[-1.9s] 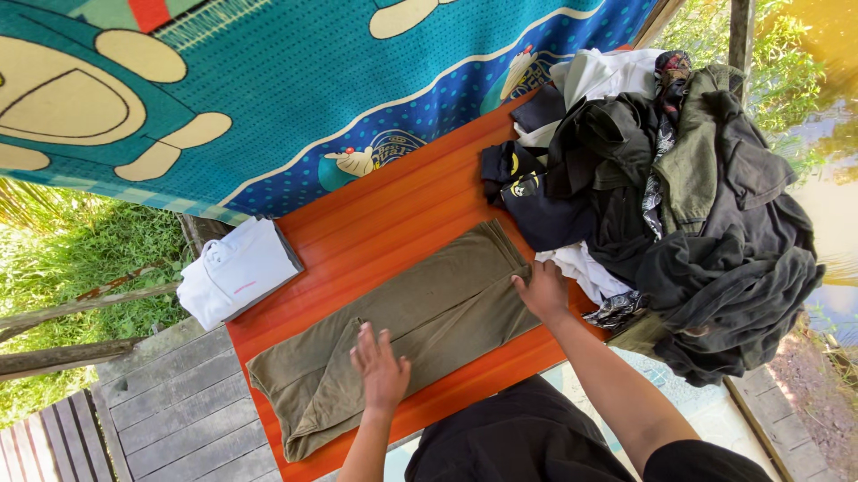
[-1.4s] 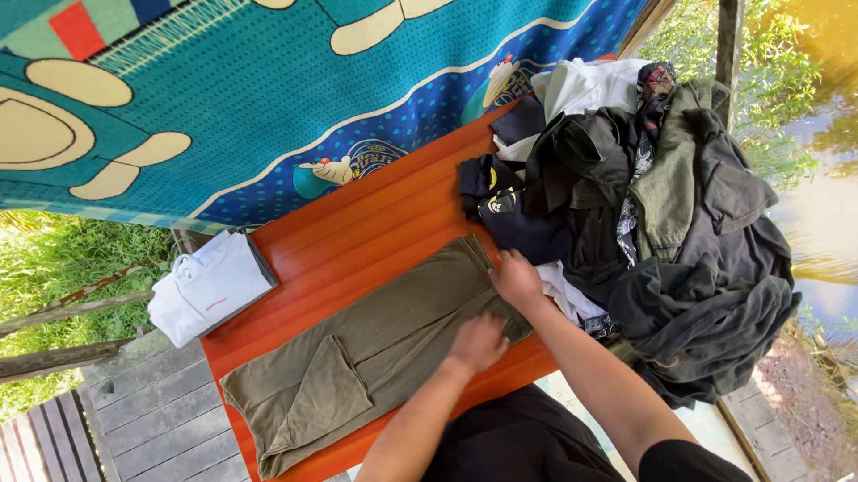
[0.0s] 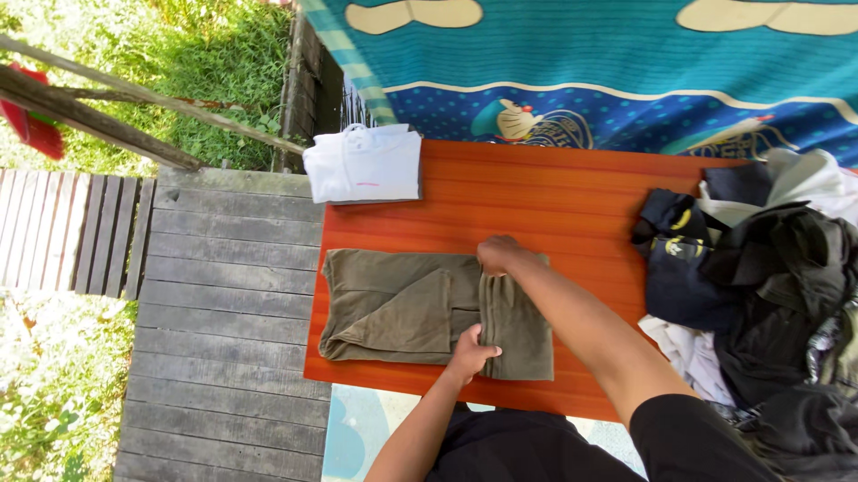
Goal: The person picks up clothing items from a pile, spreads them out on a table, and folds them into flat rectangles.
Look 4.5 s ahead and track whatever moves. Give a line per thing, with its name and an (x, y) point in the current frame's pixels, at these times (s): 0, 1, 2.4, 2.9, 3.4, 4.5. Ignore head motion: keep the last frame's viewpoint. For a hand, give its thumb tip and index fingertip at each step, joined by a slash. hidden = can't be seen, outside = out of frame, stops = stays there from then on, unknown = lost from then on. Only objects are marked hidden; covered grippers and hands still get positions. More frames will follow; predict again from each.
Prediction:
olive green T-shirt: (436, 311) (412, 322) (475, 283) (480, 285) (483, 307) (484, 281)
left hand: (501, 348)/(501, 329) (356, 354)/(350, 333) (434, 329)/(426, 332) (429, 333)/(427, 341) (422, 354)/(423, 357) (431, 287)/(433, 294)
right hand: (495, 267)/(489, 267) (361, 266)/(350, 260) (531, 340)/(544, 337) (538, 342)/(537, 345) (542, 367)/(545, 369) (542, 295)/(533, 296)

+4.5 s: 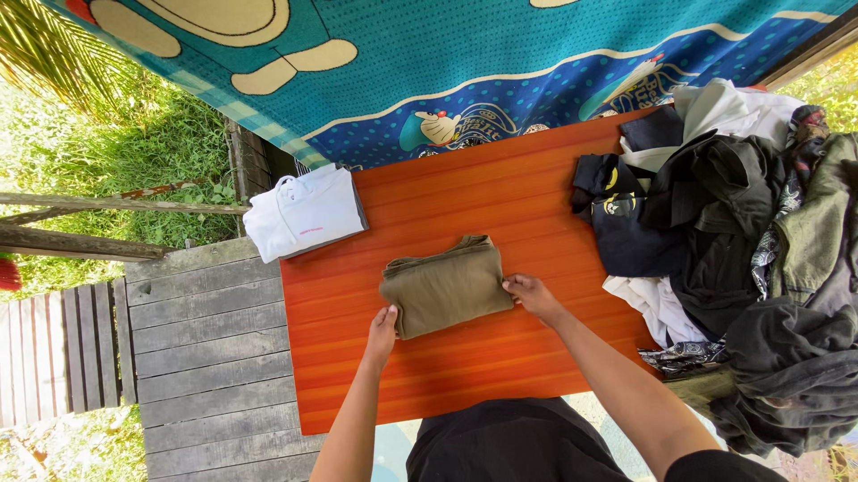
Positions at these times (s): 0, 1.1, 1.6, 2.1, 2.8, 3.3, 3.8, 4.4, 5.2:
olive green T-shirt: (446, 288) (452, 277) (452, 276) (450, 287) (486, 292) (431, 315) (475, 294) (475, 290) (444, 232)
left hand: (398, 310)/(402, 316) (451, 299)/(442, 275) (449, 295)/(424, 263) (417, 304)/(404, 308) (390, 324)/(430, 315) (383, 310)/(417, 299) (420, 291)/(417, 283) (469, 317)/(444, 286) (407, 339)/(382, 314)
right hand: (503, 286)/(496, 288) (461, 294)/(464, 262) (461, 292)/(483, 251) (464, 294)/(484, 254) (424, 321)/(440, 290) (461, 295)/(452, 279) (518, 284)/(529, 274) (478, 308)/(491, 272) (438, 264)/(447, 225)

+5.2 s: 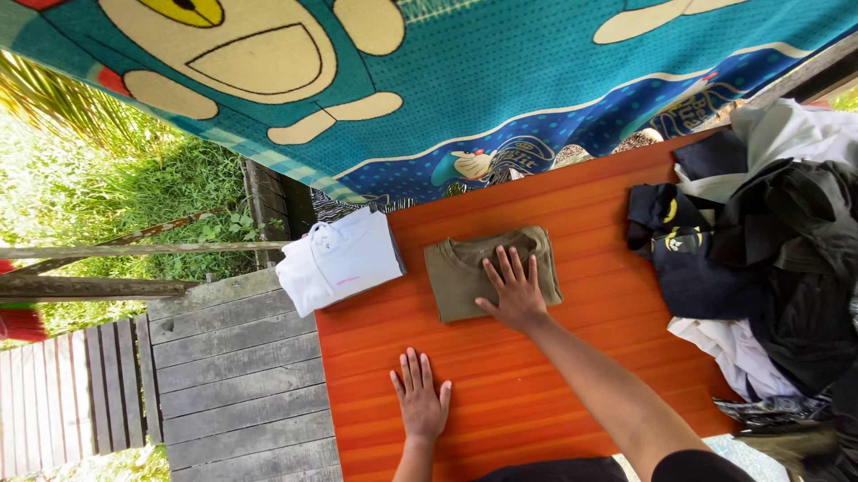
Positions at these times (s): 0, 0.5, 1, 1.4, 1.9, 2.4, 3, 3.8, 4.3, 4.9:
olive green T-shirt: (489, 274) (458, 226) (479, 223) stops
charcoal T-shirt with white logo: outside outside outside outside outside outside outside (842, 293) (525, 349) (448, 360)
crumpled dark gray-green garment: outside outside outside outside outside outside outside outside outside (692, 405)
left hand: (447, 382)/(420, 356) (449, 384)/(421, 357) (440, 375)/(414, 347) (442, 377)/(411, 349) (540, 405)/(535, 362) (536, 406)/(532, 360) (515, 405)/(523, 359) (661, 339)/(625, 285) (523, 344)/(509, 325) (486, 381)/(450, 354)
right hand: (478, 301)/(485, 260) (451, 255)/(458, 214) (498, 306)/(508, 270) (578, 404)/(577, 366) (633, 367)/(629, 355) (844, 281)/outside outside outside (611, 397)/(606, 349) (684, 451)/(664, 357)

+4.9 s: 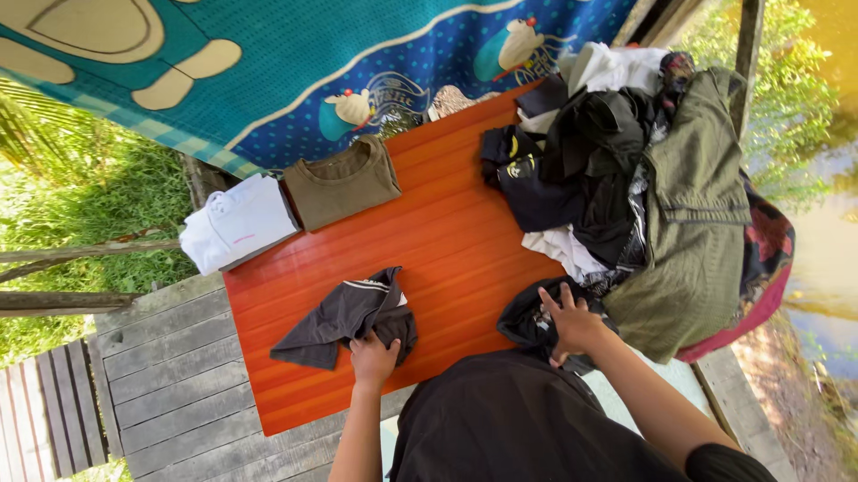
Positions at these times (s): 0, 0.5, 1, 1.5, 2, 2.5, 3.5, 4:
charcoal T-shirt with white logo: (351, 321) (359, 312) (363, 316) (364, 309) (358, 307) (357, 322) (406, 259) (415, 242)
crumpled dark gray-green garment: (550, 321) (564, 317) (724, 164) (701, 178) (732, 160) stops
left hand: (400, 340)/(364, 320) (403, 336)/(368, 315) (404, 339)/(363, 314) (408, 334)/(374, 314) (406, 331)/(375, 313) (362, 324)/(349, 304) (361, 256)/(335, 248) (313, 260)/(293, 246)
right hand: (559, 367)/(541, 289) (550, 310)/(551, 286) (712, 173)/(740, 143) (642, 199)/(695, 153) (427, 290)/(413, 248) (412, 314)/(399, 291) (499, 204)/(493, 192) (554, 173)/(535, 158)

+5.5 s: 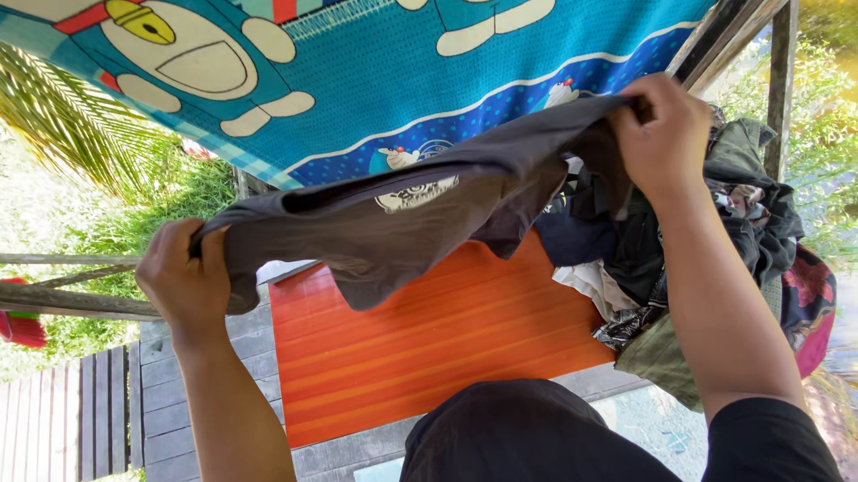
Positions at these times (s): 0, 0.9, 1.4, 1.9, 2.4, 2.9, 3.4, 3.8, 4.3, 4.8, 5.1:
charcoal T-shirt with white logo: (422, 214) (418, 222) (525, 230) (419, 293) (424, 308) (424, 303) (420, 299) (438, 316) (446, 322) (449, 326) (454, 341)
left hand: (206, 228)/(199, 228) (217, 254)/(209, 262) (468, 395)/(443, 402) (345, 399)/(363, 391) (358, 403)/(343, 396) (391, 386)/(371, 359) (384, 386)/(368, 341) (390, 419)/(379, 370) (393, 422)/(385, 392) (399, 372)/(380, 338) (409, 398)/(392, 364)
right hand: (636, 103)/(641, 92) (645, 101)/(641, 94) (691, 17)/(686, 2) (353, 97)/(341, 87) (420, 329)/(411, 301) (516, 352)/(525, 317) (511, 342)/(519, 304) (528, 375)/(537, 334) (538, 381)/(550, 350) (505, 334)/(508, 299) (521, 363)/(529, 330)

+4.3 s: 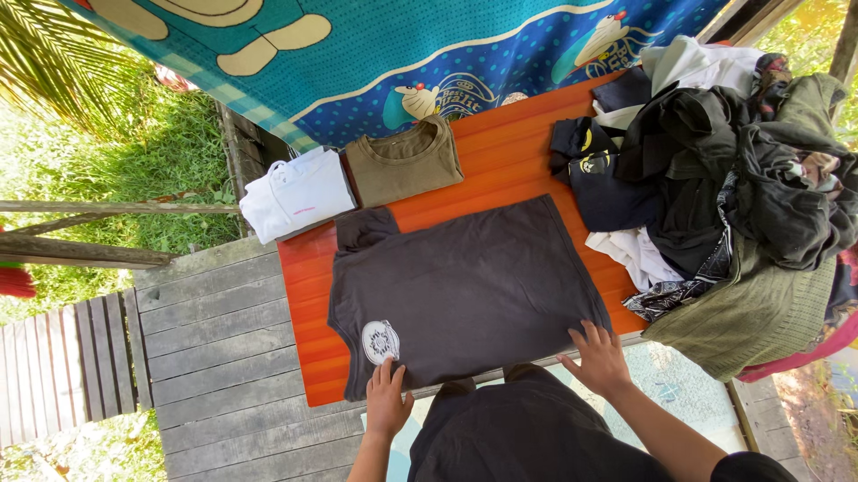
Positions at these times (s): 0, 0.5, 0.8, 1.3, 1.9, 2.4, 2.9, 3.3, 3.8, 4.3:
charcoal T-shirt with white logo: (463, 295) (466, 299) (472, 314) (469, 320) (469, 336) (481, 335) (477, 333) (470, 307) (472, 295) (473, 296)
left hand: (408, 394)/(400, 365) (414, 345)/(394, 311) (424, 372)/(406, 337) (431, 344)/(405, 313) (448, 350)/(432, 317) (409, 341)/(392, 318) (431, 346)/(408, 312) (414, 297)/(389, 264) (372, 246)/(359, 220) (356, 246)/(348, 240)
right hand: (559, 356)/(572, 325) (526, 308)/(531, 271) (542, 338)/(551, 304) (508, 324)/(521, 287) (493, 341)/(493, 304) (565, 317)/(582, 285) (528, 324)/(542, 288) (509, 267)/(521, 232) (532, 217)/(524, 195) (544, 209)/(543, 200)

